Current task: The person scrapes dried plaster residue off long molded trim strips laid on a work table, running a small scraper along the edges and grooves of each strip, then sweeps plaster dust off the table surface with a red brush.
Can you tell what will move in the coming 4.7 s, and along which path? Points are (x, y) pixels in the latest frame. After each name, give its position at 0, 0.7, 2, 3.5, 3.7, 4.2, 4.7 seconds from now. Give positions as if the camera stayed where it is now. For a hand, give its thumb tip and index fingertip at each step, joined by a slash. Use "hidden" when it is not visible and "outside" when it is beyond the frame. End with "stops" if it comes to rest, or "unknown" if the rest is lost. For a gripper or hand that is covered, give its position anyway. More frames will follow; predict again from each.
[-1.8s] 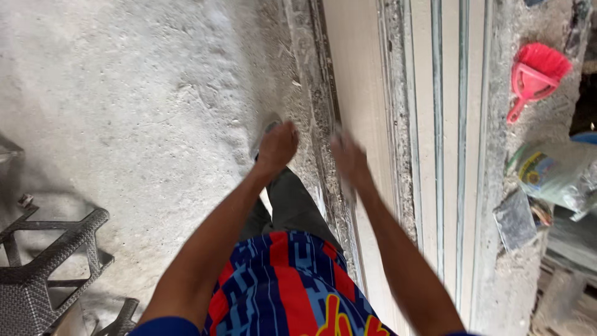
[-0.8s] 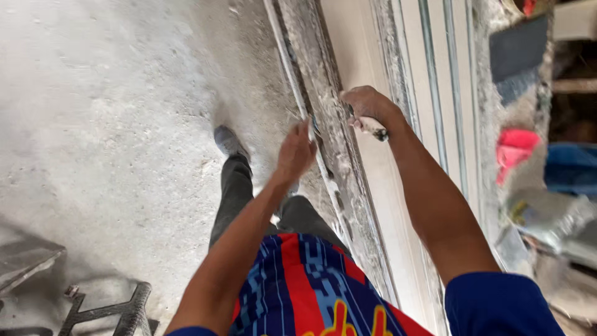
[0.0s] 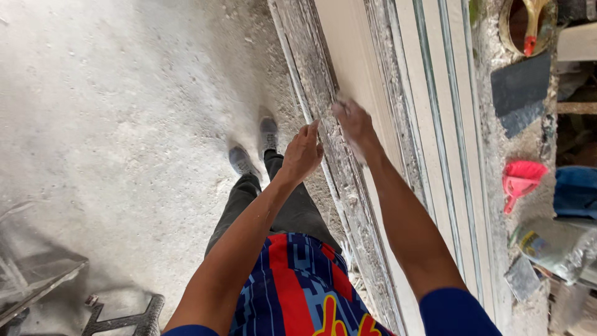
small plaster-covered scraper: (351, 133) (319, 55) (328, 168) outside outside outside outside
left hand: (320, 144)/(316, 116) (307, 120)/(297, 94) (290, 181)/(288, 175) outside outside outside outside
right hand: (332, 95)/(337, 85) (296, 6)/(303, 2) (339, 134)/(333, 131) outside outside outside outside

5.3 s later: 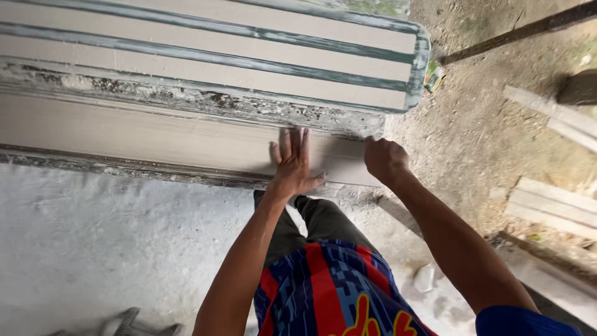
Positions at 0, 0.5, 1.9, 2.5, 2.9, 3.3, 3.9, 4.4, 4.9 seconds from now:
small plaster-covered scraper: (373, 149) (388, 142) (354, 121) (364, 120) (293, 105) (279, 104) (325, 110) (260, 95) (170, 69)
left hand: (334, 172)/(304, 124) (344, 168)/(317, 121) (245, 115)/(180, 113) (194, 102)/(155, 114) (177, 100)/(132, 115) (191, 102)/(159, 110) (144, 89)/(104, 108) (135, 96)/(106, 107) (143, 93)/(119, 101)
right hand: (364, 154)/(366, 142) (378, 142)/(384, 138) (344, 132)/(339, 123) (334, 125)/(335, 115) (257, 109)/(263, 99) (240, 105)/(247, 95) (288, 112)/(293, 98) (219, 98)/(229, 88) (144, 73)/(142, 64)

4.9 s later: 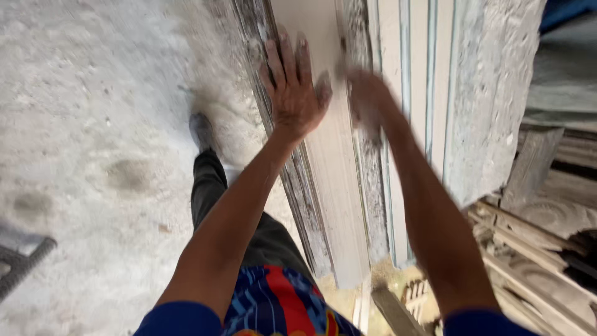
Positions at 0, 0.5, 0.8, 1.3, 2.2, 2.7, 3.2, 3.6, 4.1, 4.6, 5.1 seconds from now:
small plaster-covered scraper: (359, 105) (351, 90) (343, 48) outside outside outside (329, 19) outside outside outside outside
left hand: (329, 84)/(302, 48) (314, 1)/outside outside outside outside outside outside outside outside outside outside
right hand: (350, 83)/(348, 67) (341, 93)/(353, 70) (337, 49)/(346, 35) outside outside outside outside outside outside outside outside

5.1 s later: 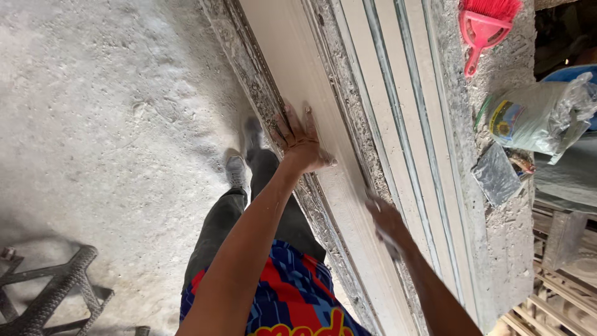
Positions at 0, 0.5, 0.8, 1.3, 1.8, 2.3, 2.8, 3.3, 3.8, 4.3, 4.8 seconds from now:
small plaster-covered scraper: (384, 231) (342, 107) (344, 137) (333, 118) outside (339, 114) outside outside (308, 18) outside outside
left hand: (339, 161)/(304, 107) (338, 168)/(307, 113) (275, 27)/outside outside outside outside outside outside outside outside outside
right hand: (366, 203)/(368, 193) (315, 64)/(319, 66) (322, 99)/(328, 98) (310, 80)/(311, 79) outside (312, 70)/(320, 78) outside outside outside outside outside

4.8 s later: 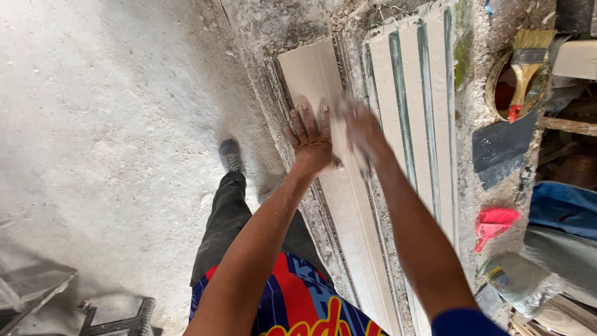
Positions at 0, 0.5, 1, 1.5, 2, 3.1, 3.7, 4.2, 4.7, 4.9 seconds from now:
small plaster-covered scraper: (356, 142) (379, 237) (347, 83) (369, 214) (353, 181) outside outside (137, 19) (296, 176) (282, 137)
left hand: (346, 162)/(321, 102) (343, 158)/(324, 108) (341, 168)/(317, 112) (338, 176)/(316, 127) (323, 192)/(305, 140) outside outside outside outside outside
right hand: (340, 98)/(345, 94) (369, 210)/(373, 203) (343, 86)/(347, 78) (366, 200)/(364, 204) (356, 180)/(349, 157) outside (244, 20)/outside (140, 4)/(145, 22) (322, 180)/(313, 174) (312, 144)/(300, 127)

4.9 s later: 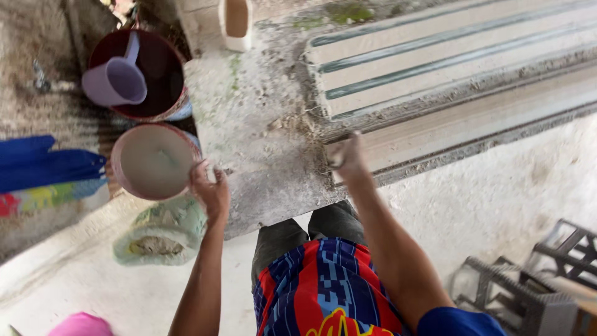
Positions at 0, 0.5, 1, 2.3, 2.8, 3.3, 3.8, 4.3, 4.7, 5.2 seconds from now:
small plaster-covered scraper: (343, 156) (409, 132) (490, 105) (535, 89) (501, 97) (508, 95) (543, 108) (563, 80) (529, 89) outside
left hand: (216, 162)/(207, 156) (326, 168)/(322, 154) (345, 200)/(325, 153) (416, 174)/(405, 129) (405, 180)/(395, 129) (425, 164)/(422, 121) (489, 143)/(499, 108) (500, 133)/(506, 108) (495, 121)/(503, 103) (548, 107)/(547, 84)
right hand: (354, 132)/(337, 139) (425, 107)/(414, 108) (494, 92)/(480, 98) (534, 77)/(534, 82) (528, 80)/(518, 82) (530, 73)/(515, 82) (557, 84)/(543, 85) (582, 66)/(572, 66) (546, 74)/(538, 75) outside

